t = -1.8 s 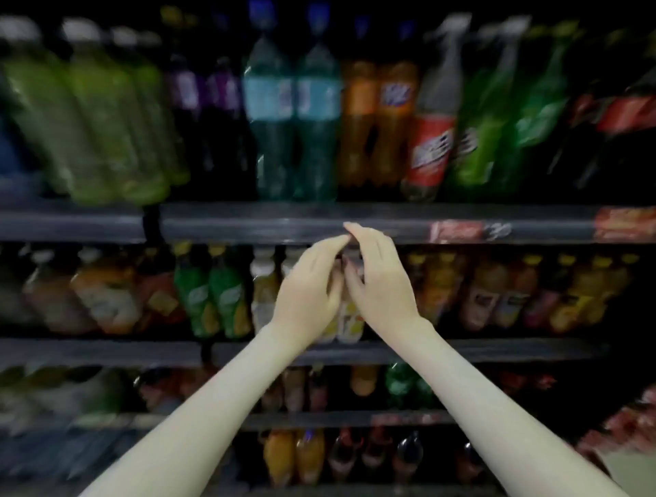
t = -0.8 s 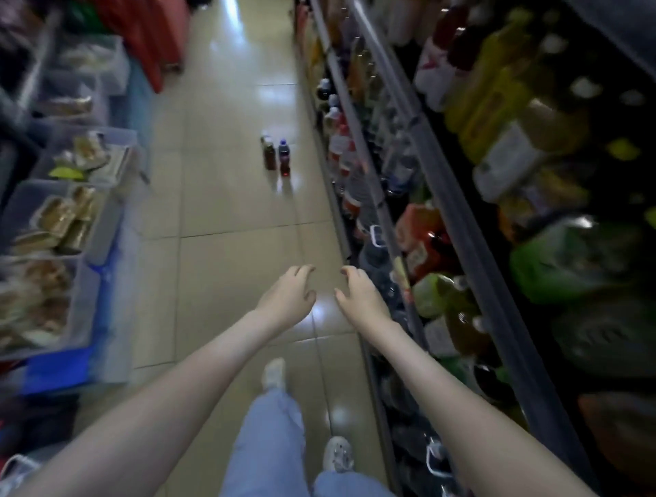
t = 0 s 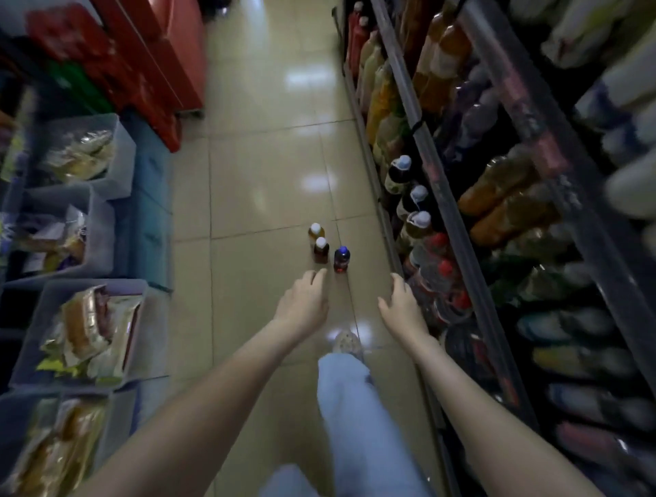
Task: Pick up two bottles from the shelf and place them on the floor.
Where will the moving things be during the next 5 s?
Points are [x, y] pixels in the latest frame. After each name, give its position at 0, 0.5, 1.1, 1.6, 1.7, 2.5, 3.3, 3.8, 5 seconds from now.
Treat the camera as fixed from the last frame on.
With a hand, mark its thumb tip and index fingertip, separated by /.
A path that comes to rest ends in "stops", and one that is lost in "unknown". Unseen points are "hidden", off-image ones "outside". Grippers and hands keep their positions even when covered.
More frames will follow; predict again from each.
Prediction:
purple-label soda bottle with blue cap: [341, 259] [338, 258] [365, 224] outside hidden hidden hidden hidden hidden
left hand: [323, 288]/[321, 259] [320, 251]/[324, 237] [348, 224]/[370, 205] outside unknown
right hand: [380, 290]/[390, 267] [337, 254]/[344, 247] [367, 193]/[375, 187] outside unknown

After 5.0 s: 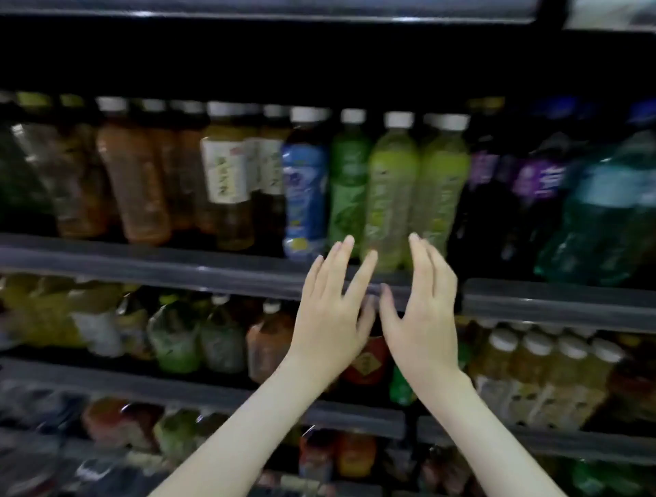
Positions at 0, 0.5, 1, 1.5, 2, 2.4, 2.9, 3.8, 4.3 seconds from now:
left hand: [353, 298]/[354, 258] outside outside outside outside outside outside outside outside
right hand: [374, 292]/[400, 246] [8, 451]/[31, 408] outside outside outside outside outside outside outside

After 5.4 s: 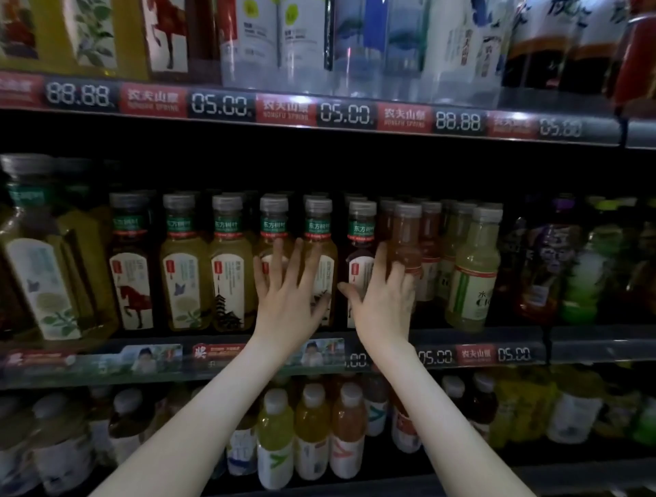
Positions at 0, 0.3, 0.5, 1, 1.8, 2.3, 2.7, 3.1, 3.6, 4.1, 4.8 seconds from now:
dark tea bottle with green neck band: [360, 266] [333, 297] stops
yellow tea bottle with white and green fruit label: outside outside outside outside outside outside outside outside outside [105, 475] [103, 470]
pale tea bottle with white patterned label: [53, 442] [53, 442] [53, 442] [53, 442] [53, 442] [53, 442] [53, 442] [53, 442] [53, 442] [47, 453] [36, 463]
left hand: [325, 293]/[312, 246] [263, 386]/[265, 352] outside outside outside outside outside outside outside/[65, 469] [38, 436]/[48, 409] outside/[13, 413]
right hand: [341, 283]/[385, 246] [274, 397]/[294, 351] outside/[167, 493] outside outside outside outside outside/[145, 478] [55, 478]/[81, 469] [79, 451]/[92, 445] [71, 448]/[91, 441]

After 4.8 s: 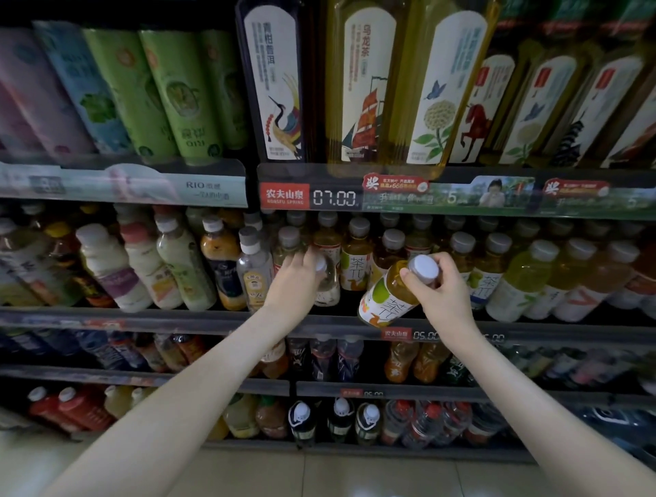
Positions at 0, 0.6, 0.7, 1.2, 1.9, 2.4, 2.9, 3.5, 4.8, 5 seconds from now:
yellow tea bottle with white and green fruit label: [396, 292] [394, 296] [381, 295] [376, 293] [433, 298] [473, 306] [488, 311] [557, 338] [442, 288] [435, 285]
brown tea bottle with white and yellow label: [387, 254] [387, 254] [387, 254] [387, 254] [387, 254] [391, 275] [398, 276] [393, 263] [382, 285] [386, 280]
pale tea bottle with white patterned label: [327, 283] [328, 259] stops
pale tea bottle with white and red label: [287, 251] [299, 280] [297, 281] [296, 277] [292, 267] stops
left hand: [314, 269]/[311, 242] [288, 260]/[297, 222] [284, 255]/[293, 222] [283, 266]/[281, 247] [374, 270]/[385, 240] [385, 282]/[382, 249] [395, 275]/[394, 231] [454, 265]/[464, 234] [361, 280]/[345, 267] [372, 273]/[352, 252]
right hand: [404, 270]/[418, 266] [395, 271]/[402, 263] [385, 272]/[391, 263] [382, 270]/[390, 261] [437, 277]/[447, 268] [479, 286]/[487, 276] [498, 288]/[507, 281] [569, 315]/[582, 307] [454, 270]/[461, 258] [443, 267]/[449, 253]

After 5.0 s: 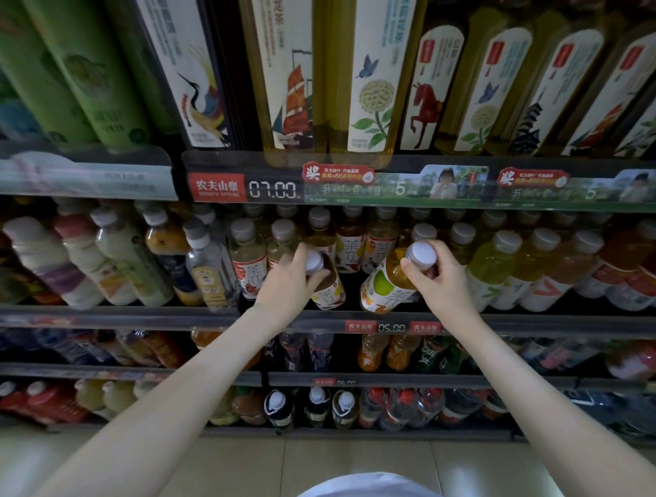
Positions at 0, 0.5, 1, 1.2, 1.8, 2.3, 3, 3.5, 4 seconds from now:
yellow tea bottle with white and green fruit label: [395, 279] [395, 279] [403, 281] [388, 285] [372, 281] [343, 274] [319, 252] hidden hidden
yellow tea bottle with white and green fruit label: [321, 234] [321, 234] [325, 250] [327, 256] [315, 277] [282, 278] [254, 276] [321, 267] [329, 274]
brown tea bottle with white and yellow label: [324, 280] [356, 262] [343, 241] [343, 241] [343, 241] [343, 241] [336, 270] [352, 263] [356, 261]
left hand: [327, 267]/[309, 245] [368, 254]/[355, 226] [338, 238]/[331, 207] [313, 247]/[318, 213] [312, 302]/[314, 276] [276, 248]/[264, 226] [259, 249]/[245, 228] [327, 249]/[313, 225] [328, 286]/[318, 235]
right hand: [400, 261]/[408, 246] [396, 263]/[406, 246] [402, 262]/[410, 246] [388, 266]/[396, 250] [373, 264]/[381, 246] [344, 251]/[349, 234] [319, 241]/[321, 203] [371, 264]/[353, 221] [364, 255]/[356, 210]

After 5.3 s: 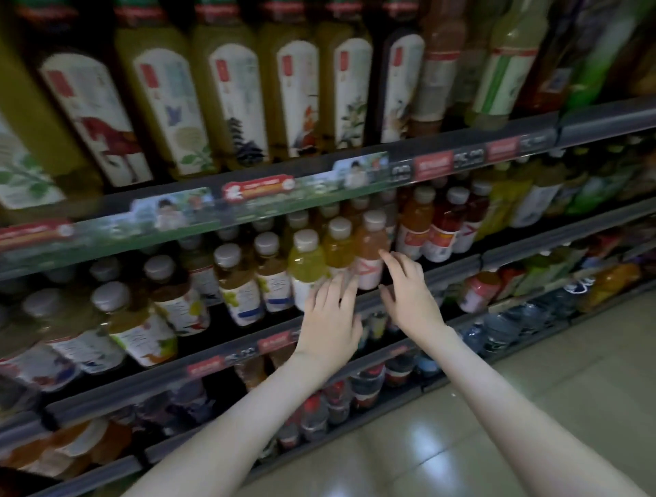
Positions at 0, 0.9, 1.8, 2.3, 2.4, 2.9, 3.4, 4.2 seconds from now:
large ribbed golden tea bottle with white cap: [537, 193] [537, 193] [565, 207] [622, 208] [622, 228] [607, 304] [615, 291] [595, 290]
left hand: [353, 326]/[349, 285] [559, 215]/[555, 186] [613, 203]/[608, 191] outside outside/[640, 193] [637, 309]/[593, 285] [623, 300]/[583, 276] [541, 290]/[543, 290]
right hand: [384, 287]/[382, 250] [590, 206]/[598, 176] [597, 215]/[584, 180] [653, 220]/[631, 185] outside/[638, 196] [637, 277]/[620, 262] [625, 274]/[636, 272] [610, 277]/[616, 275]

